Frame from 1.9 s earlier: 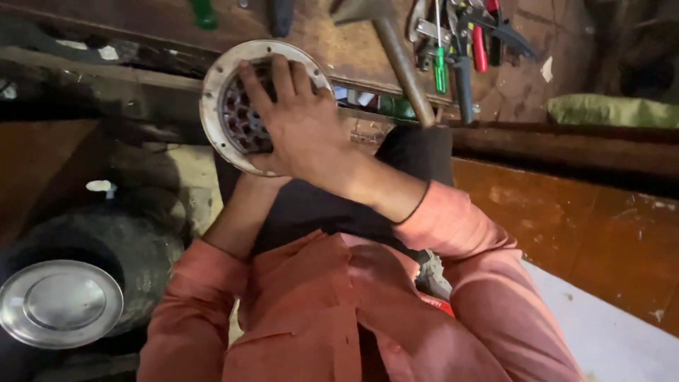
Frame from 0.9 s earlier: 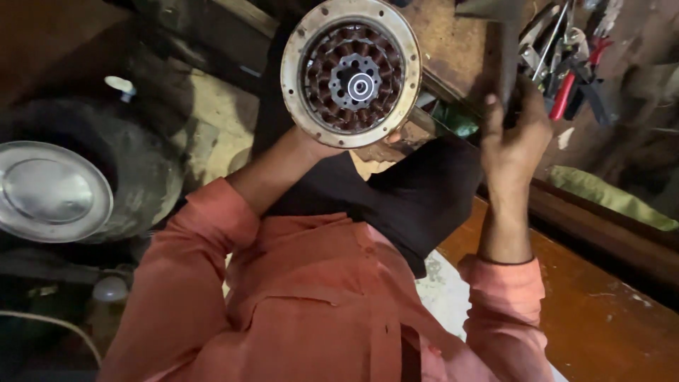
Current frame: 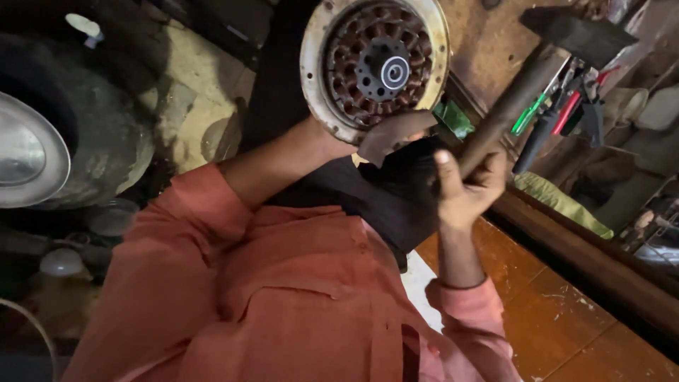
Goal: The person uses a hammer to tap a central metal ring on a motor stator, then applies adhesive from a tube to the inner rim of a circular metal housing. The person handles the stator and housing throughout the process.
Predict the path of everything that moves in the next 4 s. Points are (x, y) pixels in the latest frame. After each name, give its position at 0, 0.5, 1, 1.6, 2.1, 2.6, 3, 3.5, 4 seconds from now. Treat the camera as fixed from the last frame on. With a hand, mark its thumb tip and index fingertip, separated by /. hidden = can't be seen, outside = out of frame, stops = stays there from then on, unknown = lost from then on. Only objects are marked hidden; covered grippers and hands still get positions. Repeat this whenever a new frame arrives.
hammer with wooden handle: (522, 95) (615, 78) (528, 130) (453, 134) (457, 117) (450, 135) (457, 116) (452, 137) (462, 137)
dark brown piece of sandpaper: hidden (492, 92) (549, 19) stops
right hand: (444, 147)/(474, 140) (536, 98)/(577, 88) (482, 165)/(531, 144) (462, 166)/(477, 151) (460, 158)/(479, 138) (454, 162)/(470, 151) (457, 156)/(475, 136) (450, 159)/(468, 152) (451, 159)/(474, 147)

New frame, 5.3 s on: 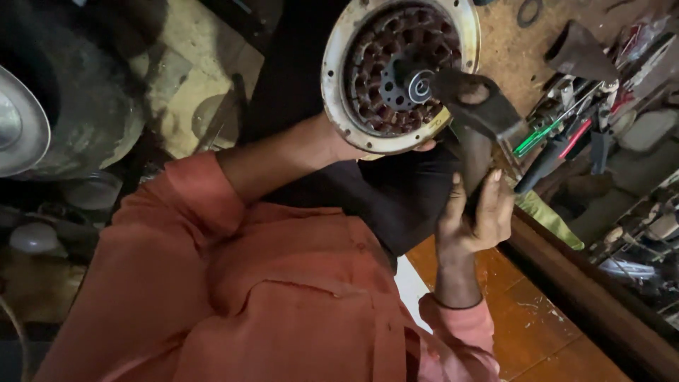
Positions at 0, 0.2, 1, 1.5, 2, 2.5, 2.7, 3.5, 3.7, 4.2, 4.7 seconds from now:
hammer with wooden handle: (476, 143) (471, 154) (469, 137) (457, 155) (476, 148) (459, 158) (470, 139) (456, 146) (474, 130) (453, 169) (488, 146)
left hand: (398, 72)/(427, 85) (400, 71)/(425, 85) (387, 69)/(424, 81) (395, 75)/(427, 86) (387, 69)/(426, 84) (392, 77)/(425, 88) (389, 74)/(423, 90) (387, 76)/(424, 87) (384, 74)/(424, 89) (392, 76)/(425, 90) (395, 70)/(432, 87)
right hand: (465, 176)/(496, 168) (463, 178)/(492, 173) (467, 177)/(494, 170) (460, 183)/(481, 178) (470, 179)/(497, 172) (454, 182)/(479, 178) (465, 173)/(493, 165) (459, 182)/(480, 174) (469, 178)/(500, 166) (453, 187)/(477, 186) (469, 183)/(503, 173)

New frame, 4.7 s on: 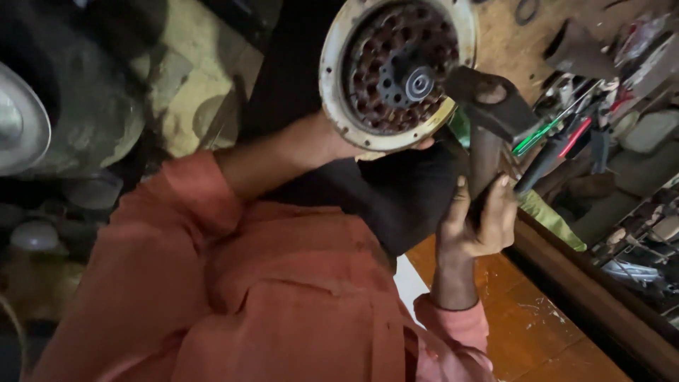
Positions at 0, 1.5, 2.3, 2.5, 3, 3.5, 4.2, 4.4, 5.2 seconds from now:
hammer with wooden handle: (487, 142) (472, 121) (478, 133) (474, 143) (465, 154) (480, 162) (491, 147) (478, 141) (458, 153)
left hand: (393, 65)/(431, 83) (378, 50)/(428, 60) (389, 61)/(429, 82) (389, 61)/(427, 82) (392, 60)/(431, 81) (395, 62)/(435, 82) (395, 63)/(430, 84) (395, 62)/(430, 87) (390, 53)/(431, 77)
right hand: (468, 180)/(502, 170) (466, 173)/(497, 161) (467, 172)/(498, 163) (462, 177)/(496, 171) (457, 173)/(484, 169) (460, 185)/(492, 184) (470, 178)/(506, 172) (459, 180)/(496, 170) (457, 179)/(482, 176)

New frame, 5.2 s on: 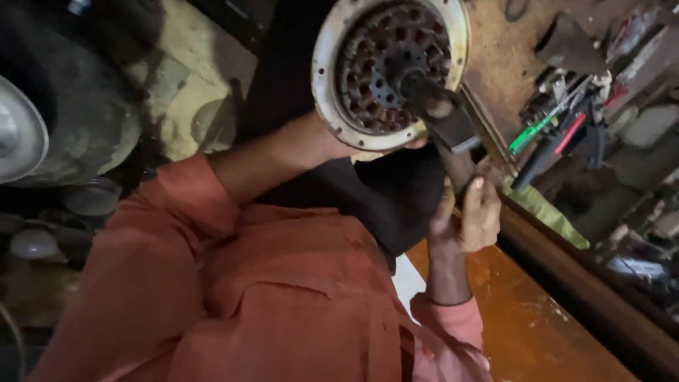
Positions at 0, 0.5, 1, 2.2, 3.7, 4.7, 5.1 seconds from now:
hammer with wooden handle: (452, 152) (477, 123) (454, 144) (477, 147) (510, 155) (485, 143) (481, 147)
right hand: (452, 177)/(475, 173) (458, 170)/(495, 154) (454, 175)/(483, 170) (469, 177)/(495, 167) (483, 177)/(517, 172) (475, 179)/(507, 173) (471, 178)/(503, 171)

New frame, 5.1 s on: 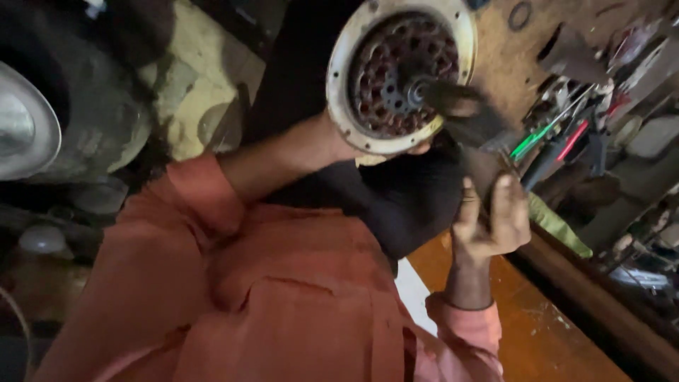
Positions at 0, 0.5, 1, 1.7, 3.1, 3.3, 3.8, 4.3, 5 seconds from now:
hammer with wooden handle: (480, 156) (512, 167) (454, 146) (473, 152) (517, 174) (454, 147) (502, 159) (474, 121) (486, 133)
left hand: (384, 67)/(424, 84) (383, 70)/(420, 86) (387, 75)/(422, 92) (388, 73)/(421, 90) (387, 70)/(424, 87) (385, 72)/(418, 91) (383, 69)/(423, 81) (378, 59)/(425, 70) (375, 53)/(425, 67)
right hand: (470, 185)/(501, 179) (476, 186)/(517, 180) (472, 183)/(490, 172) (471, 179)/(486, 183) (481, 188)/(513, 191) (467, 182)/(488, 172) (479, 180)/(514, 176) (474, 177)/(502, 160) (460, 174)/(499, 161)

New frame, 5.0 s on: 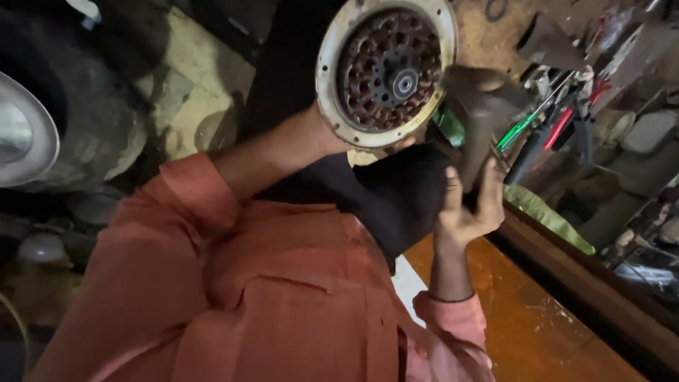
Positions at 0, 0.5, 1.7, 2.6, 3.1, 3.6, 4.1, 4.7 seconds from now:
motor stator in cream round housing: (386, 68) (412, 96) (440, 113) (345, 92) (356, 95) (346, 87) (332, 87) (333, 86)
hammer with wooden handle: (478, 129) (523, 74) stops
dark metal rotor ring with gold band: hidden hidden hidden outside outside (423, 56) (392, 132) (380, 118)
left hand: (364, 53)/(412, 64) (376, 74)/(415, 78) (409, 114)/(448, 108) (341, 54)/(399, 60) (342, 57)/(402, 59) (351, 66)/(389, 62) (344, 73)/(372, 66) (345, 82)/(367, 69)
right hand: (455, 171)/(492, 156) (485, 120)/(518, 95) (447, 161)/(496, 130) outside unknown

